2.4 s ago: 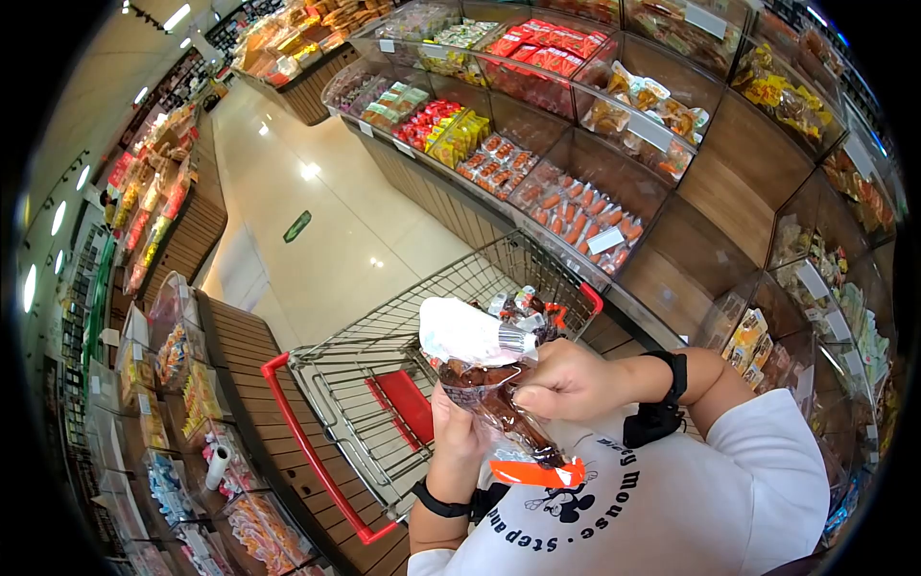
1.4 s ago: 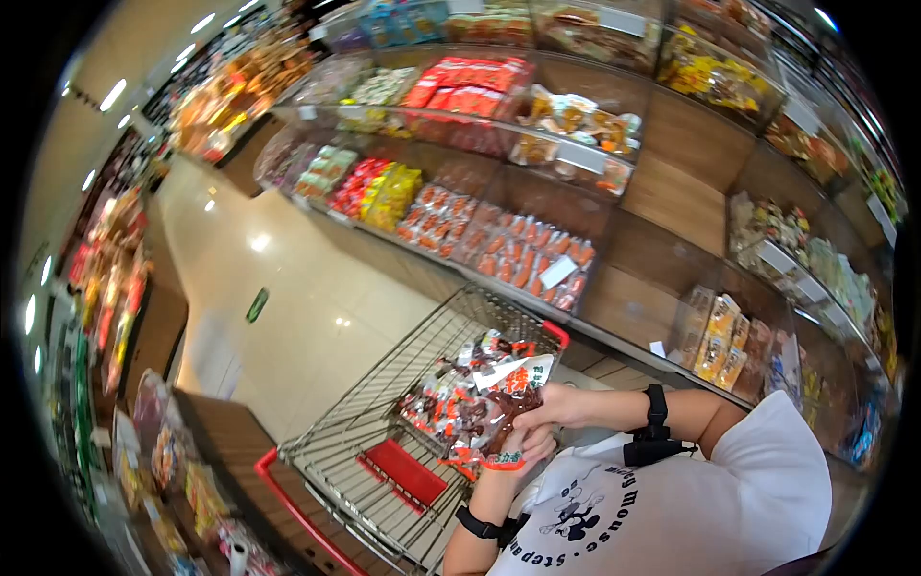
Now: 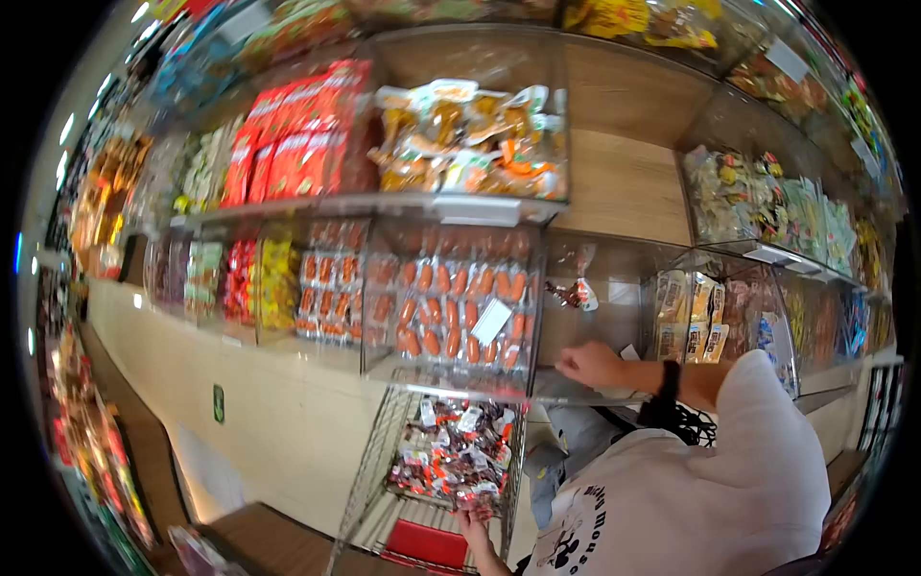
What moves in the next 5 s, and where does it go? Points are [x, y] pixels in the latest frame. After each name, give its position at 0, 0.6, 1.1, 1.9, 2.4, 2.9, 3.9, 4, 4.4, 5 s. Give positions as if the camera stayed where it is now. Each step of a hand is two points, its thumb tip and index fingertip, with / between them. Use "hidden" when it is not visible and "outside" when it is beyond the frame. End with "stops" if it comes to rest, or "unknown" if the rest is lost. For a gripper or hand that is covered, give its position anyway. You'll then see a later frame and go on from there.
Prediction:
vacuum-packed brown duck leg: hidden hidden hidden outside outside outside [563, 325] [563, 327] [569, 322] hidden
left hand: [470, 505]/[474, 503] [479, 533]/[475, 529] [471, 551]/[469, 546] outside outside outside [476, 456]/[484, 445] [477, 453]/[484, 441] [461, 491]/[464, 484] [430, 525]/[425, 519]
right hand: [562, 367]/[574, 367] [463, 417]/[465, 414] [465, 425]/[457, 419] outside outside outside [579, 327]/[576, 328] [579, 327]/[577, 329] [592, 328]/[597, 320] [456, 438]/[437, 434]

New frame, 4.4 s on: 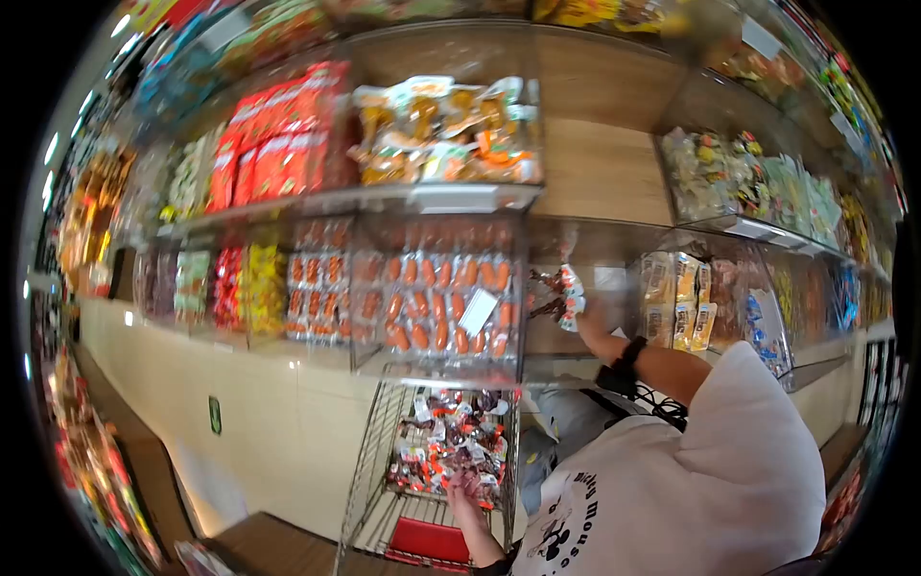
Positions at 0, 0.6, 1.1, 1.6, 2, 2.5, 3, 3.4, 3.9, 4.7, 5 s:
vacuum-packed brown duck leg: hidden hidden [439, 477] [396, 524] [447, 553] [596, 550] [574, 377] [560, 330] [548, 337] hidden hidden
left hand: [458, 482]/[461, 474] [431, 520]/[425, 515] [445, 491]/[424, 486] [402, 550]/[390, 551] outside [623, 572]/[639, 570] [566, 464]/[531, 453] [539, 454]/[516, 441] [520, 472]/[502, 460] [458, 514]/[451, 508] [438, 501]/[434, 495]
right hand: [578, 312]/[583, 304] [451, 431]/[432, 428] [444, 462]/[428, 454] [389, 512]/[385, 505] [431, 564]/[427, 560] [671, 533]/[691, 533] [613, 345]/[600, 339] [583, 328]/[576, 321] [572, 330]/[567, 333] [450, 426]/[439, 425] [461, 424]/[457, 416]

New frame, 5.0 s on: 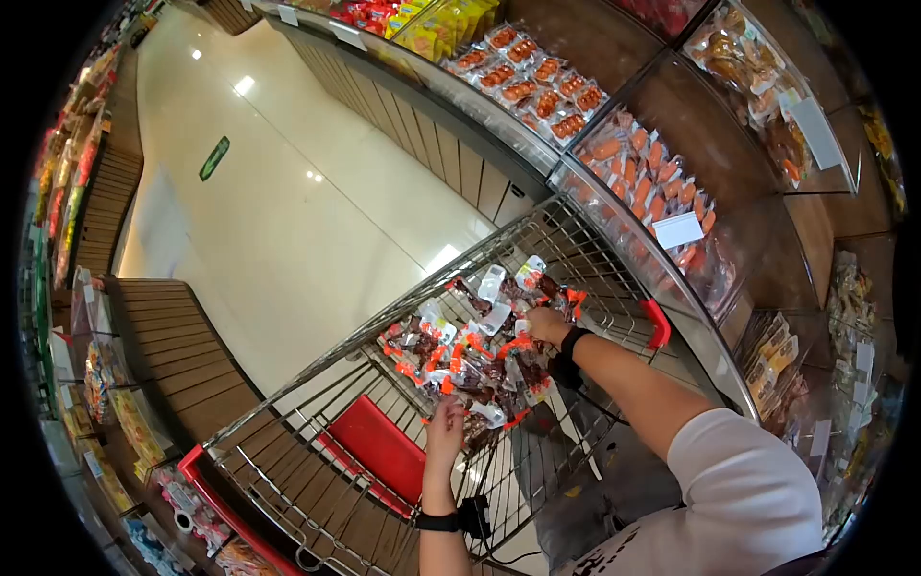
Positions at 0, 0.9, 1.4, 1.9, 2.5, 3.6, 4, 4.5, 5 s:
vacuum-packed brown duck leg: hidden [775, 515] [839, 459] [722, 325] [702, 325] [699, 319] stops
left hand: [460, 413]/[456, 400] outside [844, 495]/[841, 458] [779, 405]/[765, 381] [741, 409]/[727, 389] [727, 394]/[715, 377] [730, 390]/[715, 375] [719, 400]/[709, 386] [501, 444]/[499, 446]

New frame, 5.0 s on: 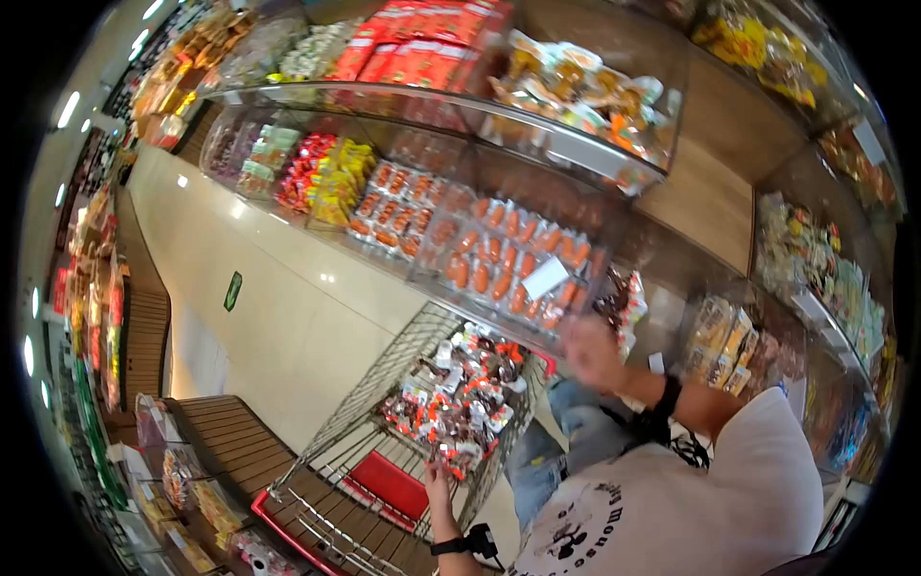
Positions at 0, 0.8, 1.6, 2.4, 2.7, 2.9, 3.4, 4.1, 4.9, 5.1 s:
vacuum-packed brown duck leg: hidden hidden [474, 423] [592, 459] [628, 428] [663, 291] [655, 290] [667, 300] stops
left hand: [440, 464]/[443, 466] [435, 451]/[431, 447] [496, 443]/[482, 437] [585, 491]/[578, 483] [614, 439]/[622, 424] [583, 422]/[596, 406] [515, 463]/[522, 451] [453, 451]/[456, 450] [430, 444]/[434, 440] [424, 438]/[414, 431]
right hand: [568, 355]/[558, 341] [512, 383]/[515, 378] [508, 423]/[506, 418] [696, 429]/[710, 449] [658, 412]/[646, 412] [679, 310]/[681, 291] [668, 298]/[669, 298] [550, 392]/[552, 382] [445, 387]/[440, 381] [428, 383]/[429, 381]

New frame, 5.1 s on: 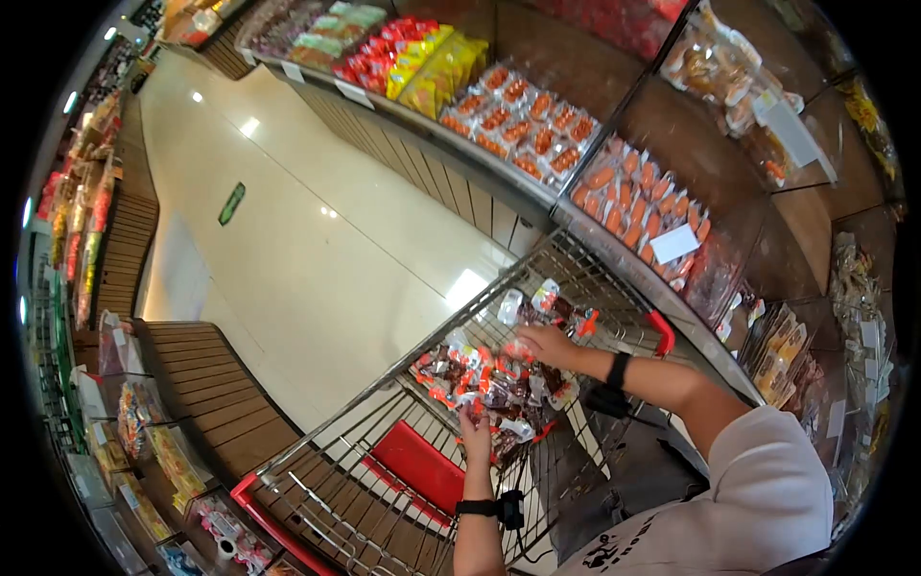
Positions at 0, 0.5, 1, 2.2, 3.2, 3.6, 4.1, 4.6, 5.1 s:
vacuum-packed brown duck leg: [504, 374] [768, 477] hidden [749, 310] stops
vacuum-packed brown duck leg: hidden hidden hidden hidden hidden hidden hidden [641, 428] [806, 483]
left hand: [485, 414]/[470, 403] [715, 547]/[743, 561] unknown
right hand: [524, 343]/[523, 340] [824, 401]/[837, 396] unknown

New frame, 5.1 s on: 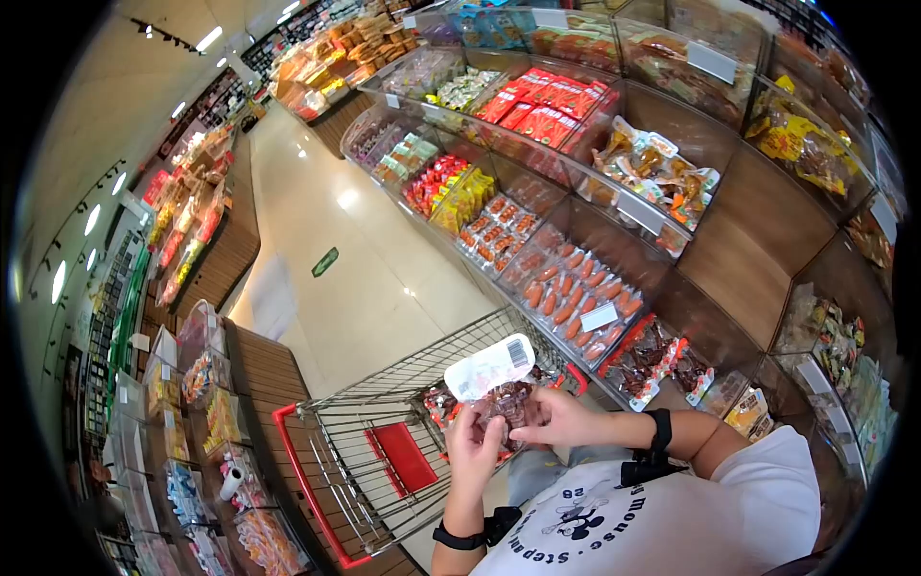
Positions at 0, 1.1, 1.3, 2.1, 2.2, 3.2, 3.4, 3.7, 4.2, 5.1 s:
vacuum-packed brown duck leg: [502, 395] [682, 382] [678, 386] [681, 387] [678, 388] hidden hidden hidden hidden [692, 396]
vacuum-packed brown duck leg: hidden hidden hidden hidden hidden hidden hidden [476, 423] [428, 391] [559, 404]
left hand: [499, 417]/[490, 401] [538, 424]/[544, 422] [522, 436]/[531, 433] [529, 423]/[537, 422] [527, 425]/[534, 423] [455, 435]/[456, 436] [461, 428]/[460, 426] [467, 424]/[465, 425] [424, 405]/[423, 406] [529, 412]/[529, 417]
right hand: [516, 436]/[505, 408] [679, 394]/[683, 394] [683, 392]/[683, 395] [669, 395]/[672, 383] [666, 395]/[669, 387] [488, 398]/[488, 390] [473, 414]/[474, 400] [483, 432]/[484, 412] [446, 384]/[428, 370] [595, 407]/[571, 396]

